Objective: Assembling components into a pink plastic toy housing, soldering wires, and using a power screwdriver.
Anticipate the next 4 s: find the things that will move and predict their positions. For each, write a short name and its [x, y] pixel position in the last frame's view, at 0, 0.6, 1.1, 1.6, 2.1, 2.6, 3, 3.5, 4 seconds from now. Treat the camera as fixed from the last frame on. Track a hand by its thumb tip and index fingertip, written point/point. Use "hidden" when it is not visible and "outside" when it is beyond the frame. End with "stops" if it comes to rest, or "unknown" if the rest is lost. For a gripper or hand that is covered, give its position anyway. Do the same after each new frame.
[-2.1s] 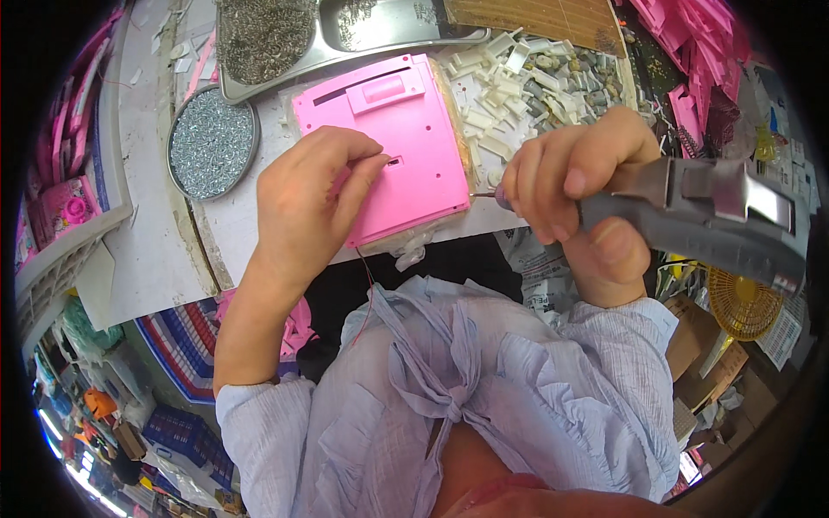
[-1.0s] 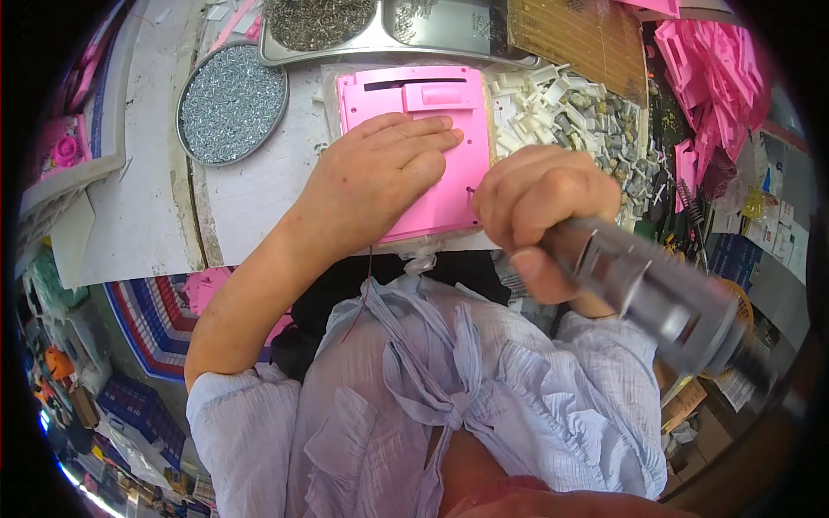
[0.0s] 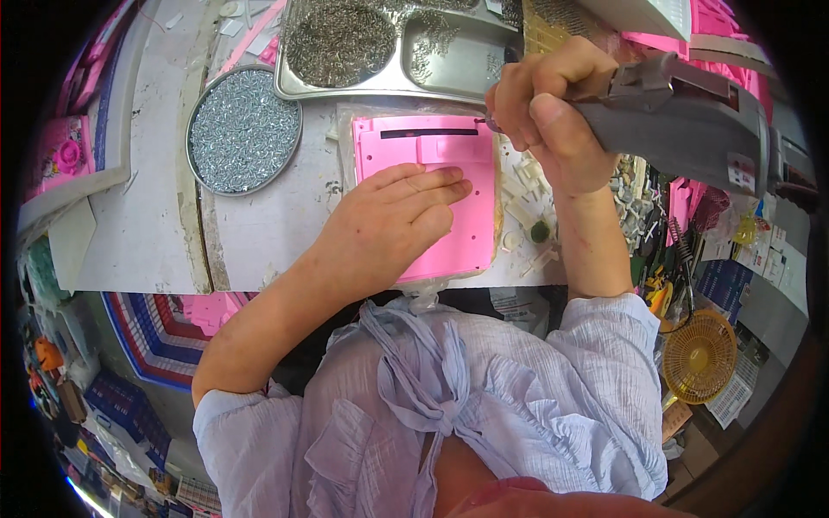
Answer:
gray power screwdriver: [654, 119] [651, 318] [559, 345] [529, 38] [527, 84] [494, 316] [531, 330] [494, 329] [513, 445]
closed pink toy housing: [426, 194] [406, 202] stops
left hand: [441, 232]/[430, 224] [402, 227]/[394, 221] [379, 232]/[378, 226] [324, 199]/[300, 221] [332, 195]/[327, 193] [356, 210]/[347, 203] [254, 146]/[244, 135] [248, 122]/[237, 128] [383, 275]/[371, 271]
right hand: [545, 107]/[554, 107] [623, 399]/[621, 287] [474, 412]/[471, 268] [371, 62]/[388, 66] [351, 125]/[398, 114] [400, 310]/[358, 206] [372, 338]/[391, 258] [336, 313]/[361, 284] [473, 474]/[454, 382]

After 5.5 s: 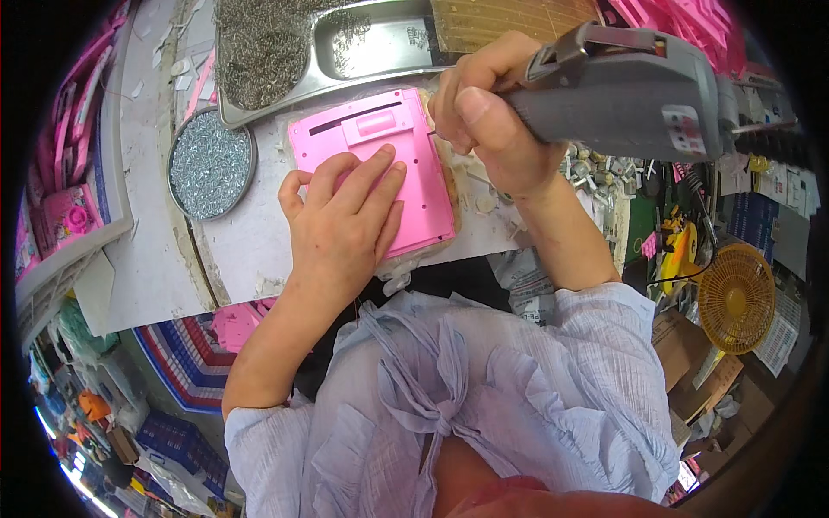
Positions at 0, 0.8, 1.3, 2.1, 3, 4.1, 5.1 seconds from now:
gray power screwdriver: [602, 101] [719, 256] [692, 107] [687, 43] hidden hidden hidden
closed pink toy housing: [373, 175] [296, 204] [276, 335] [212, 388] hidden hidden hidden
left hand: [389, 206]/[394, 170] [278, 207]/[238, 182] [271, 341]/[282, 353] unknown
right hand: [474, 101]/[477, 95] [722, 277]/[705, 213] [593, 102]/[562, 72] [585, 56]/[555, 40] [543, 156]/[643, 70] [421, 147]/[441, 134] [425, 144]/[413, 133]

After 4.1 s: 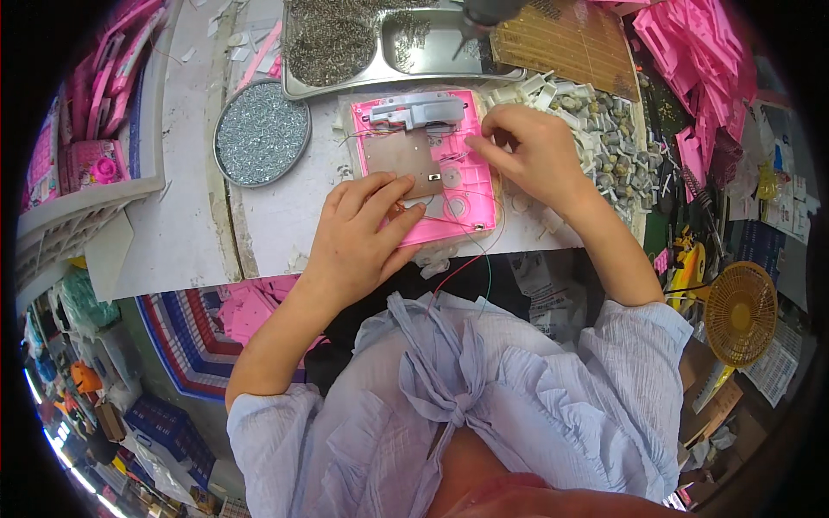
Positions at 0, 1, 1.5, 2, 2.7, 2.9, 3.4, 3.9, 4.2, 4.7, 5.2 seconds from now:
left hand: [408, 246]/[419, 208] [414, 246]/[420, 204] [431, 184]/[433, 159] [417, 193]/[417, 180] [415, 190]/[418, 178] [415, 191]/[419, 176] [431, 174]/[439, 148] [438, 251]/[466, 221] [435, 257]/[443, 237] [380, 283]/[374, 281] [392, 255]/[388, 234]
right hand: [470, 144]/[488, 136] [475, 142]/[466, 130] [464, 156]/[457, 145] [456, 160]/[454, 154] [485, 168]/[460, 159] [476, 172]/[455, 163] [495, 224]/[509, 189] [474, 292]/[466, 270] [496, 240]/[494, 216] [401, 256]/[394, 232] [405, 257]/[406, 241]

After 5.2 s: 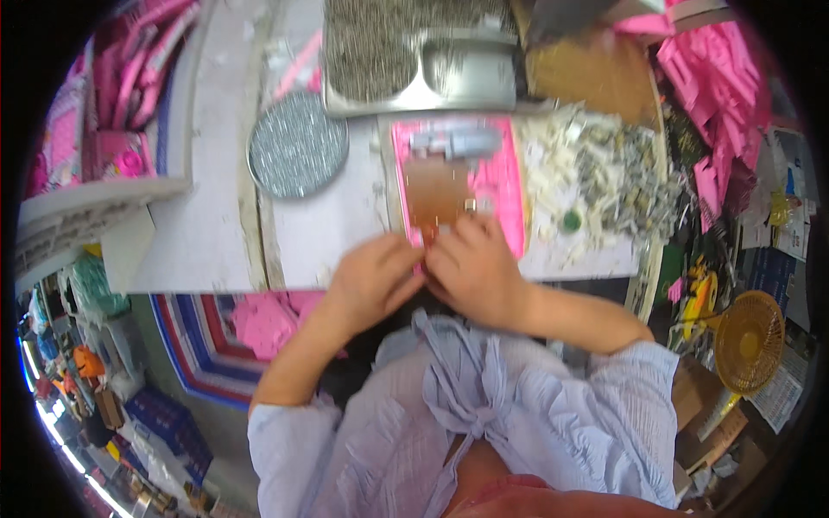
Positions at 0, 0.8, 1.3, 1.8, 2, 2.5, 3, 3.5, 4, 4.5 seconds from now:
open pink toy housing with circuit board: [459, 188] [461, 204] [456, 198] [455, 193] [448, 193] [449, 194] [466, 190] stops
white plastic latch piece: hidden hidden hidden hidden hidden hidden hidden hidden [472, 265] [482, 290]
left hand: [420, 277]/[418, 256] [423, 287]/[421, 274] [420, 280]/[416, 268] [419, 277]/[416, 264] [417, 277]/[414, 262] [411, 281]/[411, 265] [440, 185]/[441, 170] [467, 66]/[468, 62] [429, 255]/[441, 249] [442, 285]/[452, 290]
right hand: [433, 279]/[435, 264] outside unknown

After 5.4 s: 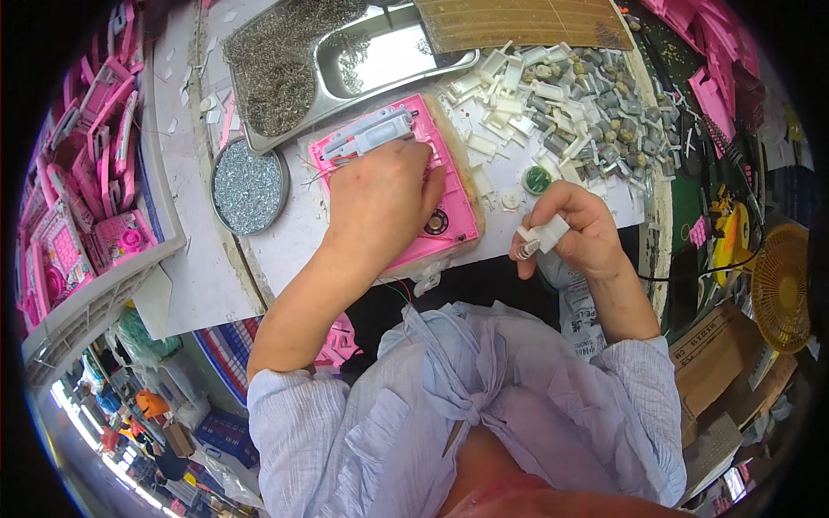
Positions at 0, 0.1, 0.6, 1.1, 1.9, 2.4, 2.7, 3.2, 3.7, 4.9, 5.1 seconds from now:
white plastic latch piece: [547, 236] [543, 236] [531, 215] [541, 177] [454, 184] [424, 189] [428, 190] stops
gray plastic button piece: hidden hidden hidden hidden hidden hidden hidden hidden [504, 145] [586, 152] [595, 157]
left hand: [433, 170]/[417, 160] [433, 167]/[419, 159] [441, 177]/[428, 175] [401, 178]/[396, 175] [379, 191]/[378, 187] [393, 190]/[385, 188] [396, 191]/[387, 190] [388, 197]/[380, 188] [473, 158]/[468, 142] outside outside
right hand: [567, 245]/[534, 219] [564, 244]/[530, 219] [541, 227]/[517, 198] [552, 195]/[530, 161] [486, 191]/[468, 170] [468, 194]/[439, 177] [456, 196]/[437, 179] [559, 130]/[560, 113] [516, 153]/[520, 127] [571, 171]/[583, 128] [577, 177]/[591, 134]

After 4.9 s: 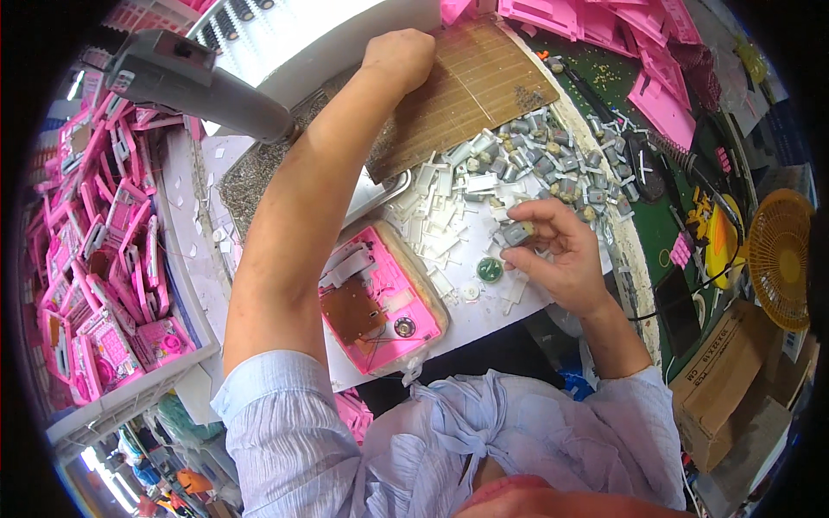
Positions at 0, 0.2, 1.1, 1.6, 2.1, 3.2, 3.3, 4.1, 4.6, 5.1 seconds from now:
gray plastic button piece: [516, 234] [526, 235] [506, 257] [487, 271] [433, 331] [418, 342] [418, 341] [392, 275] [395, 268] hidden
left hand: [413, 57]/[415, 58] [416, 56]/[417, 57] [392, 342]/[391, 329] [426, 351]/[417, 333] [428, 351]/[411, 330] [411, 353]/[398, 345] [411, 353]/[398, 344] [397, 327]/[393, 315] [380, 327]/[367, 312] [347, 315]/[336, 311]
right hand: [505, 257]/[508, 213] [513, 260]/[517, 216] [516, 272]/[500, 245] [496, 293]/[479, 262] [443, 348]/[421, 313] [442, 347]/[417, 346] [442, 345]/[416, 344] [406, 272]/[391, 259] [409, 263]/[398, 253] [366, 289]/[351, 283]

